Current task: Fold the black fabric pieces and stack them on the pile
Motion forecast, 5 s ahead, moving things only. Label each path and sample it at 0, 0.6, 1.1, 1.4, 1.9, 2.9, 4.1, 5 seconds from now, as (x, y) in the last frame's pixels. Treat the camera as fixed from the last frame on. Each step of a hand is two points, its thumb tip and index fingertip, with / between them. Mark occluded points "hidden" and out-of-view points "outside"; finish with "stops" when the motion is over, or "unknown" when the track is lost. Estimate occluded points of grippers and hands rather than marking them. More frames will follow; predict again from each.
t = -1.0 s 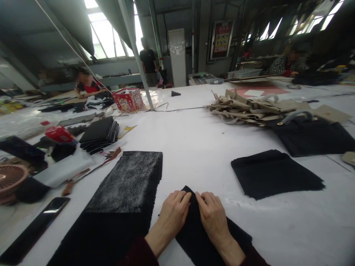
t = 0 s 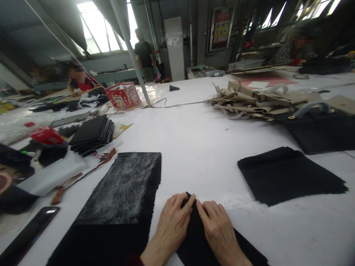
black fabric piece: (201, 241) (200, 240) (202, 246) (203, 246) (208, 251) (212, 257) (212, 257) (218, 263)
left hand: (186, 210)/(196, 197) (187, 207)/(192, 193) (184, 208)/(192, 196) (184, 208)/(192, 195) (183, 212)/(197, 199) (194, 220)/(210, 208) (206, 223)/(219, 214) (208, 235)/(231, 225)
right hand: (205, 213)/(196, 201) (205, 213)/(196, 202) (201, 209)/(193, 201) (202, 209)/(193, 200) (213, 218)/(202, 207) (224, 230)/(215, 217) (223, 226)/(217, 222) (245, 245)/(234, 229)

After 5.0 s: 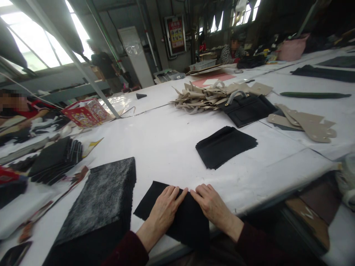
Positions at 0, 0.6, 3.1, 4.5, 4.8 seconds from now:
black fabric piece: (180, 216) (183, 216) (207, 182) (197, 158) (197, 158)
black fabric piece: (86, 245) (86, 245) hidden outside outside
left hand: (174, 202)/(188, 190) (179, 203)/(193, 191) (192, 177)/(192, 179) (101, 243)/(107, 246) (96, 245)/(102, 245)

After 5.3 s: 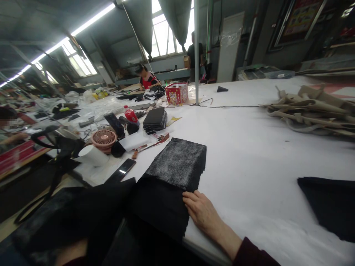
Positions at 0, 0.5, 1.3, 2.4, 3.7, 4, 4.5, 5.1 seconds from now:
black fabric piece: (163, 207) (178, 208) (254, 242) (248, 227) (244, 223) (246, 226) (246, 230) (250, 237)
right hand: (188, 204)/(182, 203) (218, 193)/(209, 196) (252, 203)/(246, 196) (251, 206)/(242, 193) (252, 207)/(240, 192) (250, 206)/(239, 192) (248, 202)/(240, 191) (257, 208)/(247, 198)

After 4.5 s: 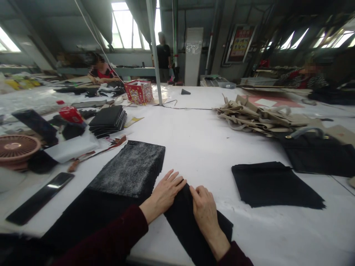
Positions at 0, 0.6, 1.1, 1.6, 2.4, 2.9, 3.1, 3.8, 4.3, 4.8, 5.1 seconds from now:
black fabric piece: (191, 223) (194, 229) (194, 232) (195, 232) (198, 232) (200, 233) (201, 233) (201, 234) (202, 234) (201, 232) (197, 231)
left hand: (177, 191)/(188, 182) (178, 194)/(192, 186) (181, 195)/(195, 188) (184, 199)/(200, 194) (187, 202)/(205, 199) (194, 209)/(212, 205) (195, 210)/(215, 208) (201, 217)/(222, 217) (202, 220)/(228, 221) (205, 222)/(224, 218) (178, 195)/(195, 190)
right hand: (196, 195)/(190, 187) (201, 200)/(195, 193) (206, 206)/(199, 199) (213, 213)/(204, 205) (226, 225)/(216, 214) (229, 229)/(220, 219) (231, 232)/(222, 221) (235, 237)/(225, 223) (240, 245)/(231, 230) (233, 240)/(223, 220) (228, 238)/(220, 220)

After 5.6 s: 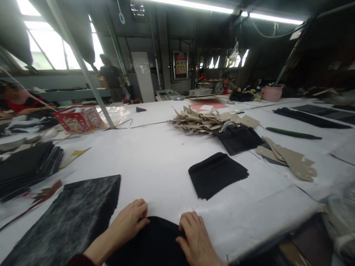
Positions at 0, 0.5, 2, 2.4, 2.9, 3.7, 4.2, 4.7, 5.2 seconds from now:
black fabric piece: (155, 242) (190, 221) (217, 173) stops
black fabric piece: hidden hidden outside outside outside (149, 265) (157, 265) (141, 256) (163, 250)
left hand: (146, 220)/(145, 221) (177, 206)/(182, 206) outside outside unknown
right hand: (184, 237)/(181, 234) (220, 231)/(213, 222) (143, 227)/(142, 225) outside outside (153, 216)/(158, 224) (163, 222)/(157, 213) (164, 223)/(158, 211) (168, 201)/(169, 204)

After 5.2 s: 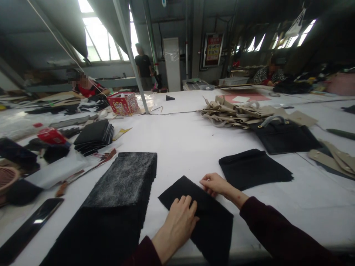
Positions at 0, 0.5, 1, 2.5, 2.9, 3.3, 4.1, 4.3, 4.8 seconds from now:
black fabric piece: (202, 218) (196, 217) (195, 210) (190, 204) (190, 206) (190, 206) (190, 207) (190, 208) (192, 210)
left hand: (197, 218)/(196, 207) (186, 193)/(189, 190) (185, 191)/(190, 179) (180, 179)/(180, 178) (182, 175)/(182, 179) (181, 176)/(181, 179) (182, 177)/(182, 180) (181, 176)/(182, 177) (178, 184)/(186, 177)
right hand: (201, 183)/(202, 185) (197, 187)/(192, 185) (197, 190)/(191, 184) (196, 191)/(189, 183) (197, 191)/(190, 182) (197, 191)/(190, 182) (198, 191)/(190, 183) (197, 191)/(190, 183) (194, 186)/(188, 180)

